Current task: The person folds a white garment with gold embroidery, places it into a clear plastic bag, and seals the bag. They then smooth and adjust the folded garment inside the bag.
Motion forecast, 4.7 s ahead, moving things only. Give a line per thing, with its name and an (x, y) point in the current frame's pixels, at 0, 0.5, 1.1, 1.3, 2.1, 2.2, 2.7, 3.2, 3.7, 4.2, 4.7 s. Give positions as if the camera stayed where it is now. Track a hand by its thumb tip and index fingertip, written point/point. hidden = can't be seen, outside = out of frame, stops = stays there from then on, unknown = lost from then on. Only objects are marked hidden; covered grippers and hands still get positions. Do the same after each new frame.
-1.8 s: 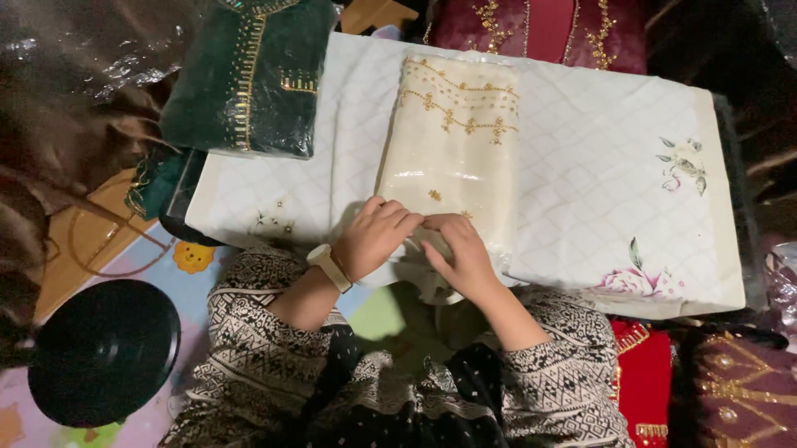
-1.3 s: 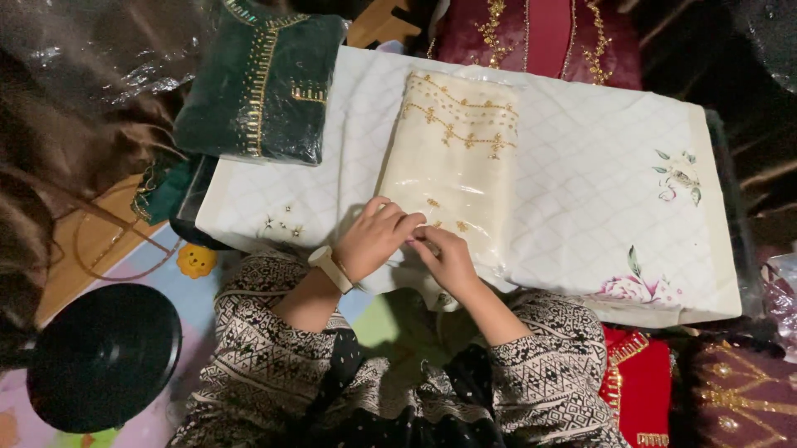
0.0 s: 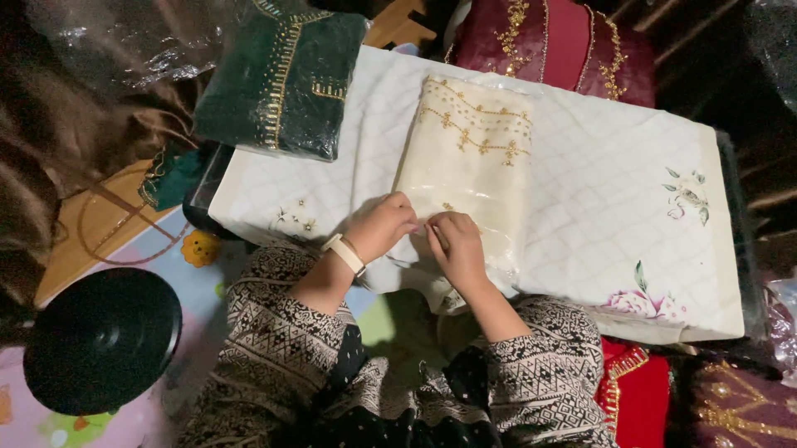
left hand: (410, 230)/(409, 227) (408, 219)/(406, 219) (411, 218)/(403, 218) (409, 217)/(401, 219) (409, 223)/(400, 210) (409, 222)/(401, 209) (447, 244)/(455, 234) (460, 254)/(461, 246) (455, 256)/(458, 250) (460, 259)/(464, 248) (475, 280)/(486, 268)
right hand: (428, 228)/(429, 226) (424, 223)/(427, 220) (425, 221)/(427, 218) (425, 219)/(426, 218) (457, 216)/(456, 209) (475, 221)/(474, 214) (469, 264)/(475, 246) (517, 261)/(502, 248) (503, 296)/(499, 269) (488, 288)/(496, 278) (493, 285)/(494, 285)

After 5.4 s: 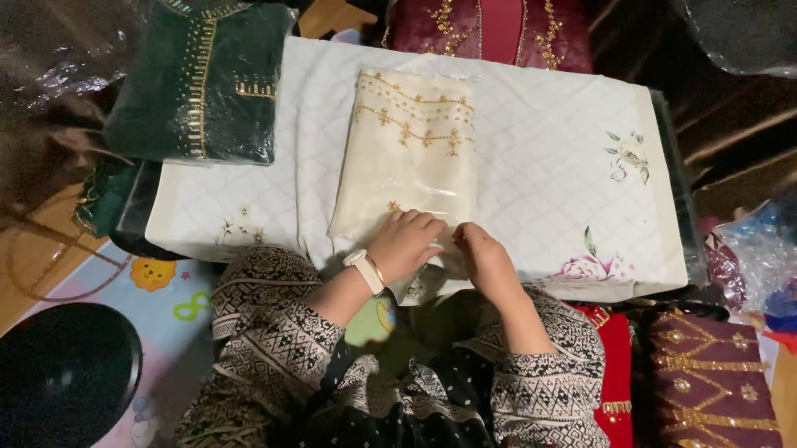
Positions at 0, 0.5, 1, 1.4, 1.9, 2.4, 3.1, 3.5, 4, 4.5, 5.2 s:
left hand: (436, 254)/(440, 227) (415, 238)/(416, 230) (424, 243)/(421, 234) (420, 244)/(422, 237) (426, 233)/(431, 230) (412, 235)/(423, 227) (420, 224)/(418, 221) (418, 229)/(411, 211) (410, 218)/(408, 208) (367, 234)/(362, 221) (359, 228)/(353, 227)
right hand: (457, 247)/(456, 239) (459, 248)/(460, 235) (461, 241)/(461, 234) (462, 239)/(461, 235) (457, 235)/(463, 234) (455, 231)/(461, 227) (455, 231)/(457, 226) (452, 228)/(458, 224) (460, 219)/(467, 216) (392, 229)/(392, 219) (383, 220)/(388, 222)

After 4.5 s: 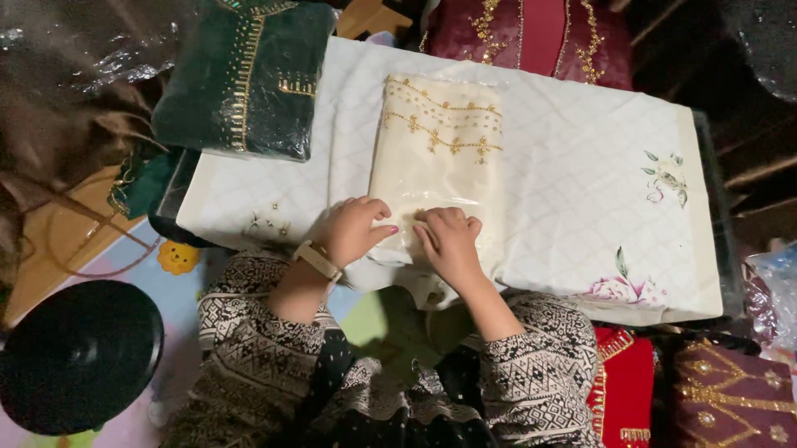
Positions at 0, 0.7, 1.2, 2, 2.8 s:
left hand: (391, 231)/(387, 218) (384, 225)/(377, 224) (379, 220)/(369, 215) (440, 209)/(435, 175) (452, 120)/(448, 90)
right hand: (416, 229)/(416, 219) (406, 219)/(411, 221) (406, 223)/(414, 217) (446, 191)/(460, 166) (461, 123)/(472, 97)

